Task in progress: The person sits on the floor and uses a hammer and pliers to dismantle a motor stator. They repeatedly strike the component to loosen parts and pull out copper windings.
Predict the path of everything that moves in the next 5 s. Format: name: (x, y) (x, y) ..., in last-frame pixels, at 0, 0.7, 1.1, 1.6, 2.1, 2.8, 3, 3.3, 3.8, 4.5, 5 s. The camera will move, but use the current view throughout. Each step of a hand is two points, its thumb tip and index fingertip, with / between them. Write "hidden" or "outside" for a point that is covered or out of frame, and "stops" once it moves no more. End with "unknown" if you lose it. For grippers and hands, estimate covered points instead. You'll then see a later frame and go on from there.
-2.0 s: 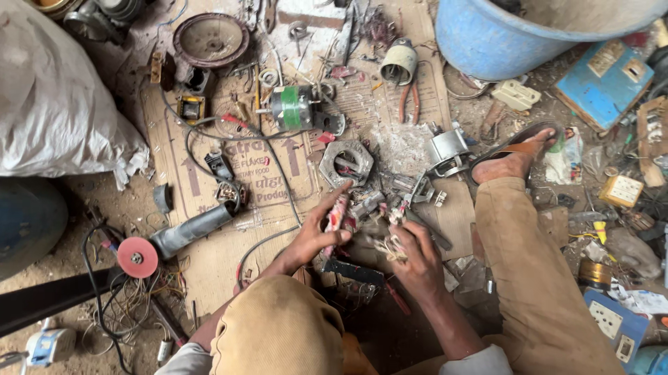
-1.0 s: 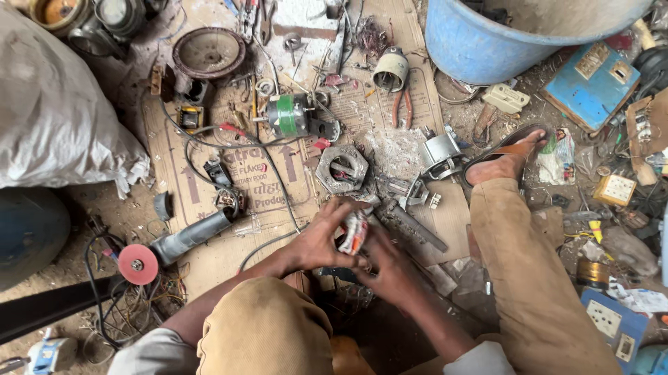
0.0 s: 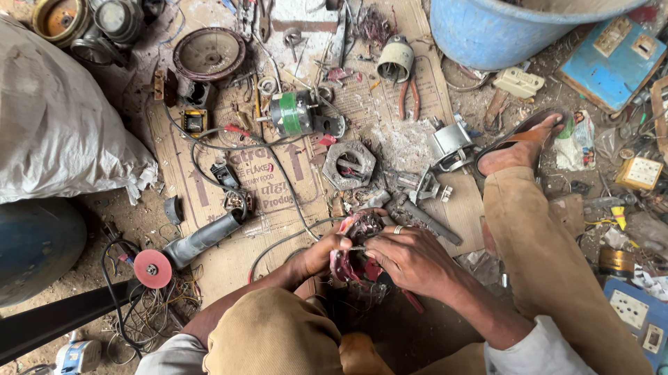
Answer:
round red plastic motor housing: (357, 248) (331, 222) (320, 203) (300, 188) (335, 201) (331, 198) (326, 194) (317, 187) (321, 192) (295, 232) (279, 208)
pliers with pink handles: hidden (402, 266) (398, 259) (390, 241) (363, 269) (352, 279) (353, 279) (344, 257) (358, 234) (383, 224) (431, 226)
small rotary switch with wires: (367, 225) (351, 205) (341, 193) (325, 179) (329, 198) (326, 199) (322, 195) (317, 180) (333, 170) hidden hidden
left hand: (348, 246)/(379, 216) (355, 219)/(322, 191) (340, 192)/(326, 163) (319, 186)/(292, 129) (357, 240)/(335, 137) (353, 240)/(328, 131) (348, 232)/(323, 128) (352, 218)/(309, 127) (336, 237)/(318, 141) (312, 236)/(309, 216) (287, 214)/(293, 175)
right hand: (372, 255)/(370, 249) (398, 241)/(396, 237) (390, 261)/(395, 262) (393, 249)/(397, 246) (372, 312)/(355, 293) (360, 320)/(336, 308) (351, 315)/(329, 304) (331, 286)/(326, 270) (361, 248)/(366, 228) (411, 235)/(399, 218) (430, 250)/(414, 233)

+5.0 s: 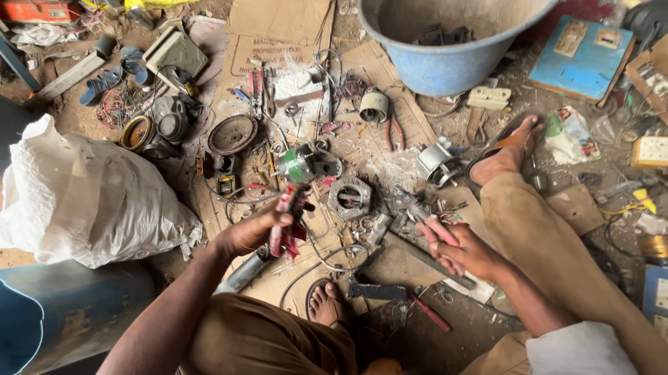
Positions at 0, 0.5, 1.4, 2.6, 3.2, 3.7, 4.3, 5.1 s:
round red plastic motor housing: (286, 221) (279, 200) (297, 207) (355, 222) (358, 228) (350, 235) (353, 245) (353, 242)
pliers with pink handles: (430, 224) (410, 250) (447, 296) (395, 318) stops
left hand: (285, 218)/(300, 197) (249, 173)/(297, 173) (283, 195)/(308, 168) (327, 229)/(346, 179) (327, 238)/(347, 182) (328, 238)/(347, 184) (329, 238)/(348, 184) (338, 235)/(347, 180)
right hand: (435, 249)/(420, 236) (418, 269)/(418, 266) (422, 287)/(419, 270) (377, 247)/(377, 203) (380, 251)/(384, 201) (370, 249)/(366, 223) (373, 245)/(368, 241) (374, 253)/(360, 242)

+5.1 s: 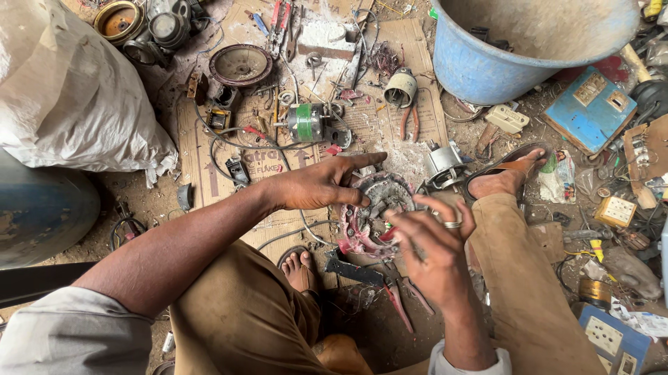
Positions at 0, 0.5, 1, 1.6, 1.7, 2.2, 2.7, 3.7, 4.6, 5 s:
round red plastic motor housing: (378, 216) (373, 222) (380, 214) (370, 202) (370, 202) (383, 190) (355, 171) (344, 158) (358, 190) (356, 196)
pliers with pink handles: (400, 294) (400, 294) (400, 294) (400, 294) (400, 294) (400, 294) (400, 294) (426, 291) (419, 227) (413, 230)
left hand: (367, 205)/(385, 152) (370, 208)/(390, 155) (373, 203)/(391, 154) (377, 200)/(386, 161) (379, 200)/(389, 159) (380, 193)/(391, 152) (359, 174)/(360, 135) (347, 149)/(340, 112) (368, 181)/(365, 143) (369, 183)/(363, 149)
right hand: (397, 231)/(390, 218) (387, 221)/(389, 218) (424, 213)/(420, 213) (454, 209)/(446, 209) (453, 207)/(448, 207) (437, 218)/(428, 217) (430, 216)/(426, 209) (427, 303)/(421, 298) (417, 241)/(418, 227) (412, 246)/(415, 232)

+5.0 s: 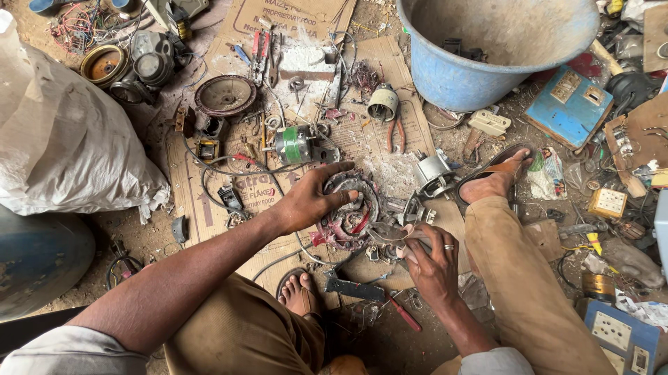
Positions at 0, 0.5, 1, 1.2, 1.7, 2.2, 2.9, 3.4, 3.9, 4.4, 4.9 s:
round red plastic motor housing: (347, 210) (343, 210) (312, 177) (316, 177) (329, 179) (337, 181) (345, 209) (346, 205) (338, 210) (335, 211) (326, 214)
pliers with pink handles: (405, 240) (389, 257) (401, 250) (399, 258) (410, 245) (378, 251) (400, 242) (422, 236) (419, 241) (409, 246) (405, 251)
left hand: (358, 197)/(349, 164) (352, 209)/(357, 176) (317, 173)/(311, 141) (320, 172)/(311, 139) (329, 169)/(325, 136) (334, 174)/(326, 140) (338, 209)/(328, 181) (343, 177)/(343, 187) (333, 186)/(328, 195) (333, 183)/(330, 198) (333, 187)/(323, 197)
right hand: (408, 255)/(409, 240) (384, 269)/(387, 274) (395, 262)/(400, 266) (403, 269)/(412, 267) (423, 265)/(416, 244) (372, 265)/(375, 246) (387, 255)/(379, 252) (398, 244)/(399, 235) (394, 253)/(398, 232) (382, 255)/(390, 245) (390, 268)/(390, 271)

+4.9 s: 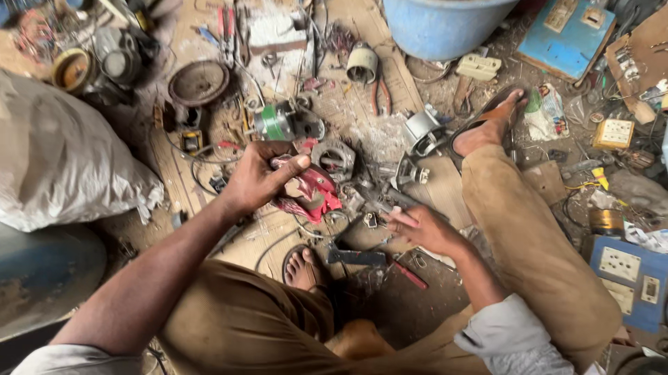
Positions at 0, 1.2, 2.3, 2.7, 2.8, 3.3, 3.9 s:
round red plastic motor housing: (305, 189) (320, 168) (349, 191) (350, 188) (345, 183) (329, 184) (330, 193)
pliers with pink handles: (395, 213) (402, 205) (362, 252) (360, 254) (369, 246) (378, 222) (375, 219)
left hand: (305, 160)/(300, 172) (324, 223)/(327, 164) (344, 194)/(350, 161) (344, 183)/(349, 150) (341, 181)/(344, 146) (332, 172)/(329, 147) (336, 175)/(338, 165)
right hand: (390, 231)/(391, 234) (416, 223)/(406, 204) (362, 267)/(361, 278) (364, 268)/(359, 275) (364, 262)/(358, 258) (393, 235)/(386, 217) (387, 233)/(382, 205)

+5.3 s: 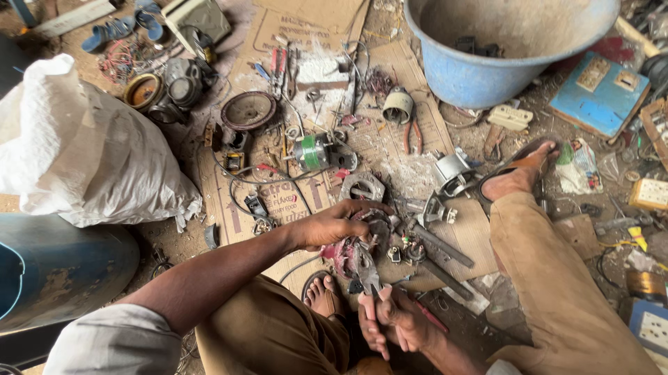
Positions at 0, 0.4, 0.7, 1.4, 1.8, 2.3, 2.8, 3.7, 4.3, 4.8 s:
round red plastic motor housing: (357, 243) (364, 236) (341, 254) (373, 221) (374, 220) (376, 231) (380, 211) (373, 217) (367, 222) (367, 211)
pliers with pink handles: (374, 294) (379, 287) (377, 273) (407, 260) (401, 275) (396, 279) (394, 267) (408, 260) (519, 231) (402, 256)
left hand: (368, 239)/(391, 211) (364, 224)/(379, 212) (362, 221)/(360, 233) (367, 198)/(384, 183) (376, 212)/(393, 192) (382, 223)/(396, 206) (381, 199)/(386, 174) (377, 191)/(370, 174) (373, 201)/(381, 190) (372, 192)/(373, 173)
right hand: (390, 310)/(373, 320) (377, 304)/(370, 301) (386, 290)/(387, 278) (412, 277)/(414, 261) (395, 296)/(393, 295) (395, 299)/(391, 302) (380, 282)/(386, 283) (406, 270)/(408, 258) (488, 241)/(490, 237) (404, 275)/(409, 255)

